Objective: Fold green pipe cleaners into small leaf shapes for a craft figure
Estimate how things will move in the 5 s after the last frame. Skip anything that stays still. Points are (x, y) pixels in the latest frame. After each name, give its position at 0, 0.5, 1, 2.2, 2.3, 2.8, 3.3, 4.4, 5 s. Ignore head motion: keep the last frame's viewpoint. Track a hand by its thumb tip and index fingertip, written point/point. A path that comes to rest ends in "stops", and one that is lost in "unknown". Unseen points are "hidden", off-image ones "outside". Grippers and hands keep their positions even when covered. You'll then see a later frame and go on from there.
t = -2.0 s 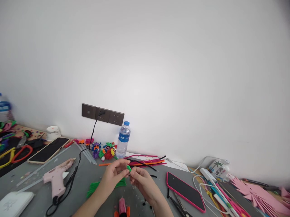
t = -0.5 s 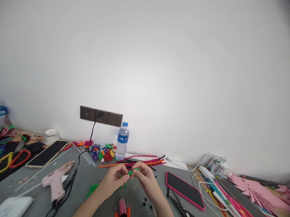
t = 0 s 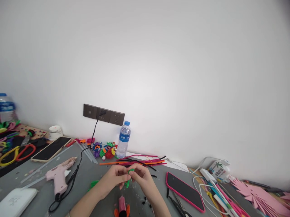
green pipe cleaner: (130, 177) (125, 175) (128, 175) (126, 168) (126, 168) (128, 169) (128, 173) (128, 170) (131, 168)
left hand: (133, 175)/(129, 180) (128, 168)/(126, 172) (129, 170)/(127, 174) (127, 164)/(124, 167) (127, 165)/(124, 167) (127, 170)/(127, 170) (127, 172)/(127, 173) (124, 171)/(128, 176) (129, 169)/(128, 170)
right hand: (129, 170)/(128, 173) (130, 169)/(130, 174) (130, 167)/(129, 169) (128, 168)/(126, 172) (128, 168)/(127, 172) (130, 166)/(131, 170) (130, 169)/(132, 172) (129, 167)/(131, 171) (130, 167)/(132, 167)

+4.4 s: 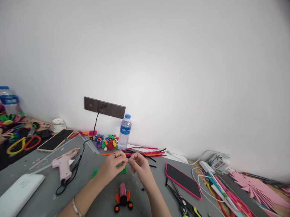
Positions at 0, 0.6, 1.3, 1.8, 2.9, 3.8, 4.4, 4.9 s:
green pipe cleaner: (128, 160) (131, 158) (130, 161) (129, 158) (132, 174) stops
green pipe cleaner: hidden hidden hidden hidden hidden (116, 156) (161, 160) (156, 160)
left hand: (125, 161)/(129, 165) (129, 159)/(128, 160) (130, 159)/(130, 163) (129, 158)/(128, 159) (118, 167)/(119, 166) (116, 148)/(124, 150) (131, 166)/(134, 165) (131, 165)/(134, 168)
right hand: (129, 157)/(131, 161) (131, 157)/(132, 158) (131, 159)/(131, 162) (130, 157)/(131, 159) (136, 177)/(135, 174) (124, 164)/(120, 163) (150, 159)/(147, 174) unknown

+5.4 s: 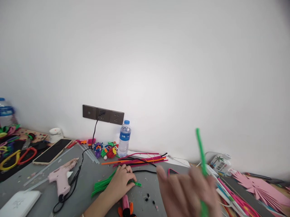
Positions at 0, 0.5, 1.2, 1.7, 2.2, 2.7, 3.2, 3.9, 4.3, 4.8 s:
green pipe cleaner: (137, 184) (135, 171) (133, 170) (133, 171) (134, 173) (136, 178) (134, 184) stops
green pipe cleaner: (152, 167) (147, 167) (146, 170) (147, 173) (147, 173) (145, 172) (144, 174) (141, 178) (142, 172) (141, 172)
left hand: (133, 182)/(136, 184) (132, 171)/(132, 172) (131, 168)/(131, 169) (131, 165)/(129, 169) (132, 166)/(130, 170) (133, 169)/(133, 173) (134, 169)/(133, 174) (140, 192)/(137, 196) (134, 174)/(135, 173) (132, 170)/(132, 174)

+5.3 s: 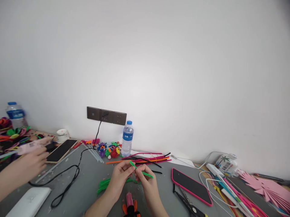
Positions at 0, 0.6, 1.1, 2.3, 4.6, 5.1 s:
left hand: (135, 166)/(134, 165) (135, 165)/(133, 167) (135, 166)/(132, 168) (139, 176)/(140, 180) unknown
right hand: (137, 169)/(137, 176) (136, 170)/(138, 175) (139, 172)/(140, 175) (140, 171)/(143, 172) unknown

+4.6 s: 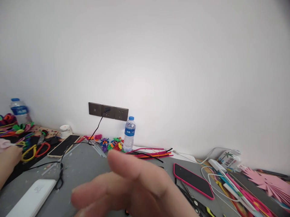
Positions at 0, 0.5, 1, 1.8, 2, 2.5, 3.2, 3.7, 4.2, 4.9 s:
green pipe cleaner: hidden hidden (131, 159) (131, 156) (132, 157) (132, 158) (135, 164) (137, 178) (141, 167) (138, 165)

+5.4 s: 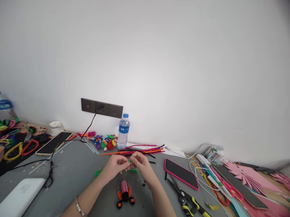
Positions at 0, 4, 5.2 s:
green pipe cleaner: (130, 161) hidden (132, 172)
green pipe cleaner: hidden (112, 186) (143, 152)
left hand: (131, 162)/(131, 167) (128, 159)/(128, 160) unknown
right hand: (131, 156)/(132, 161) (122, 176)/(122, 181) (144, 150)/(143, 153)

